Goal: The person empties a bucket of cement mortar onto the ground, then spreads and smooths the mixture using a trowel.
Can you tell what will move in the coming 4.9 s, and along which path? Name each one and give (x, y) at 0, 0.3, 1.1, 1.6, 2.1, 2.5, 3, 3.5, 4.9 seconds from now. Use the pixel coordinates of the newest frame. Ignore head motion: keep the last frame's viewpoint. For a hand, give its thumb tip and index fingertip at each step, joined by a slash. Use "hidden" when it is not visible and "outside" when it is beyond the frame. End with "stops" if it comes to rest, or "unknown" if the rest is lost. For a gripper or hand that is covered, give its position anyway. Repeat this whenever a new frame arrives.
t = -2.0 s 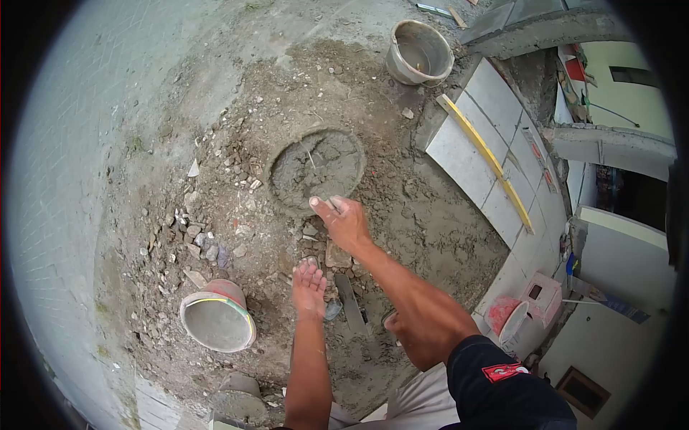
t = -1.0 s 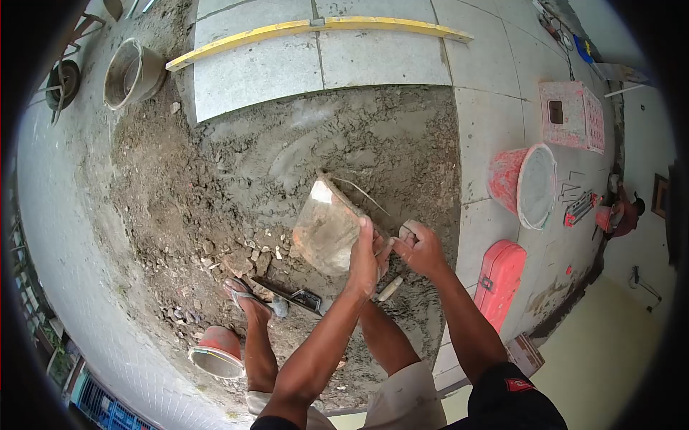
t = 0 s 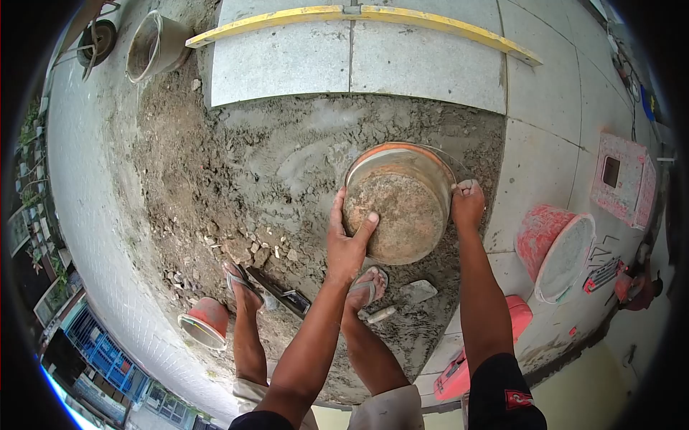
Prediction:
mortar-stained orange bucket: (398, 204) (437, 214) (254, 166) (213, 156) (237, 178) (265, 218) (262, 197) (265, 205) (160, 222)
left hand: (376, 214)/(346, 189) (394, 228)/(357, 193) (132, 208)/(140, 196) (73, 234)/(85, 219) (141, 215)/(152, 212) (188, 265)/(201, 261) (178, 271)/(191, 267) (182, 262)/(202, 257) (160, 314)/(165, 307)
right hand: (457, 187)/(461, 189) (488, 199)/(491, 206) (263, 157)/(273, 163) (205, 208)/(216, 186) (214, 206)/(224, 218) (251, 210)/(263, 213) (256, 187)/(266, 179) (240, 203)/(257, 197) (262, 420)/(277, 423)

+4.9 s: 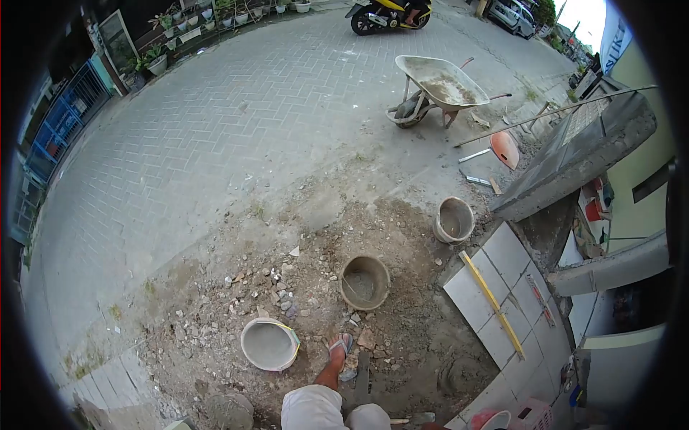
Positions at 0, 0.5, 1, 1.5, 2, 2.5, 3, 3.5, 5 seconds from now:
mortar-stained white bucket: (229, 412) (229, 412) (229, 412) (229, 412) (229, 412) (229, 412) (229, 412) (229, 412) (250, 416)
left hand: (349, 332)/(343, 329) (352, 393)/(350, 386) outside (252, 425)/(263, 427) outside outside outside outside outside
right hand: (418, 421)/(426, 424) outside outside outside outside outside outside outside outside

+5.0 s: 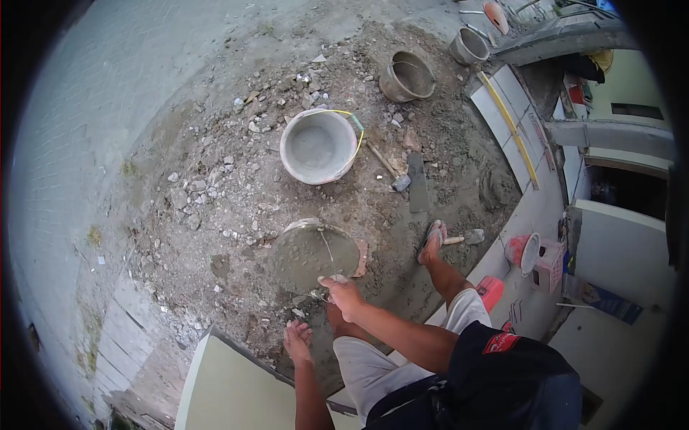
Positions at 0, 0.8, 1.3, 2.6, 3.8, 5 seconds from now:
mortar-stained white bucket: (315, 259) (457, 177) (478, 168) (481, 168) (465, 121) (436, 136)
left hand: (287, 323)/(296, 321) (465, 166)/(457, 183) (513, 170)/(506, 177) (499, 135)/(490, 137) (495, 91)/(484, 90) (444, 107)/(437, 112)
right hand: (322, 277)/(324, 286) (499, 173)/(491, 179) (512, 173)/(511, 178) (507, 163)/(506, 175) (494, 135)/(488, 144) (462, 146)/(468, 156)

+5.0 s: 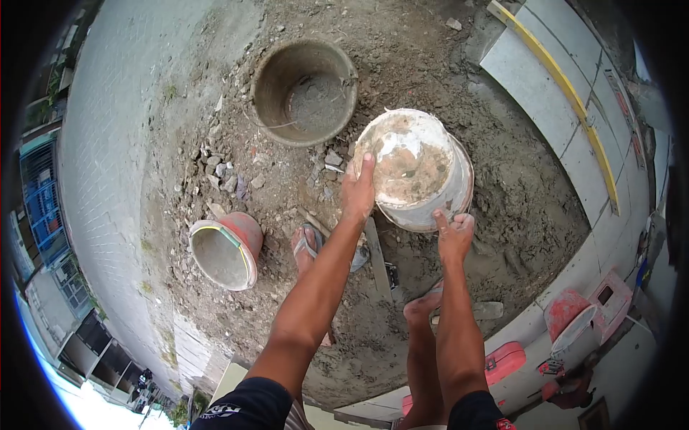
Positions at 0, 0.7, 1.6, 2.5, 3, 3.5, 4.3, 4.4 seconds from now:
mortar-stained white bucket: (413, 169) (406, 178) (222, 196) (223, 142) stops
long rectangular trowel: (380, 261) (380, 261) (380, 261) (380, 261) (373, 262) (415, 295) (574, 290) (581, 291)
left hand: (367, 155)/(371, 155) (340, 200)/(350, 202) (228, 303)/(236, 310) (282, 287)/(273, 267) (318, 301)/(315, 305) (335, 370)/(332, 367) (493, 418)/(489, 415) (495, 418)/(491, 414)
right hand: (433, 221)/(456, 231) (417, 232)/(437, 241) (125, 230)/(157, 217) (390, 284)/(395, 287) (384, 278)/(393, 271) (422, 306)/(429, 303) (562, 299)/(561, 300) (569, 300)/(568, 299)

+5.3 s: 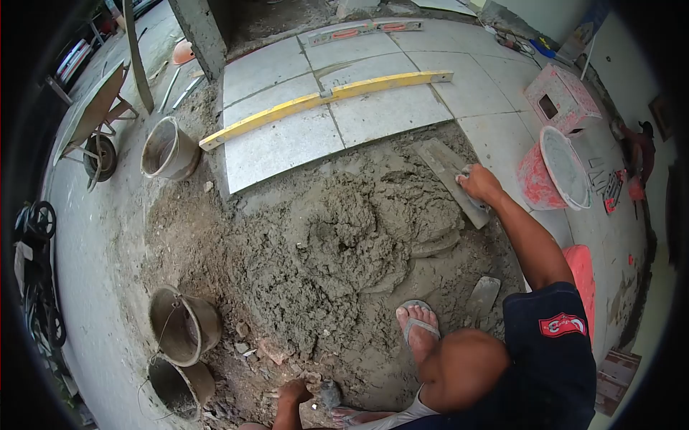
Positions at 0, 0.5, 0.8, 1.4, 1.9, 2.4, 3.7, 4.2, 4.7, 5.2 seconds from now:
long rectangular trowel: (453, 183) (467, 177) (462, 186) (467, 222) (456, 204) (456, 201) (469, 185) (430, 174) (476, 158) (467, 196)
rubber mallet with wooden handle: (313, 393) (315, 397) (318, 399) (234, 233) (302, 131) (300, 125) (291, 134) stops
left hand: (315, 397)/(307, 383) (323, 403)/(311, 397) (329, 406)/(312, 405) (244, 242)/(240, 244) (309, 132)/(300, 136) (308, 130)/(302, 120) (296, 346)/(292, 334) (329, 342)/(317, 324) (317, 339)/(304, 322) (328, 365)/(310, 342)
right hand: (459, 179)/(467, 173) (467, 184)/(471, 185) (465, 182)/(472, 181) (474, 235)/(478, 222) (467, 224)/(471, 211) (466, 220)/(469, 207) (474, 184)/(481, 178) (432, 181)/(433, 179) (474, 155)/(473, 154) (467, 189)/(478, 193)

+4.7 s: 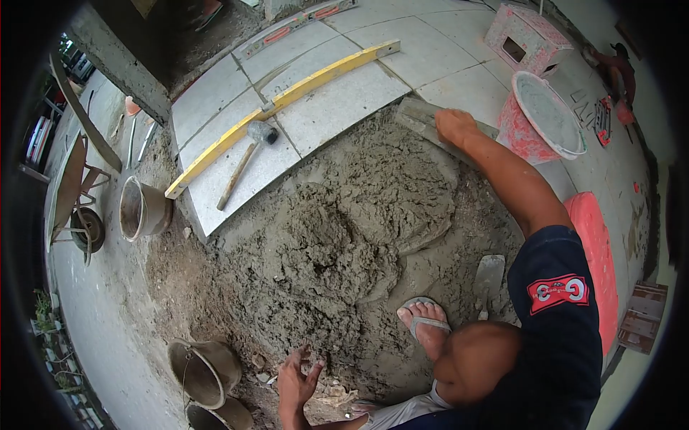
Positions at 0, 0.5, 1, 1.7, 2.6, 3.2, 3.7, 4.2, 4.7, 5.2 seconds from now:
long rectangular trowel: (444, 130) (443, 177) (408, 188) (435, 151) (411, 171) (413, 164) (351, 211) (378, 169) (381, 210) (430, 136)
left hand: (320, 364)/(304, 350) (336, 389)/(314, 369) (337, 383)/(314, 361) (316, 381)/(292, 361) (347, 385)/(334, 356) (343, 379)/(318, 351) (332, 395)/(307, 370) (314, 383)/(288, 363) (331, 395)/(306, 369) (335, 364)/(312, 342)
right hand: (441, 127)/(441, 126) (442, 169)/(456, 170) (422, 200)/(424, 185) (441, 158)/(445, 154) (406, 166)/(418, 174) (419, 172)/(425, 157) (371, 217)/(369, 201) (385, 168)/(384, 164) (393, 215)/(398, 200) (430, 136)/(433, 138)

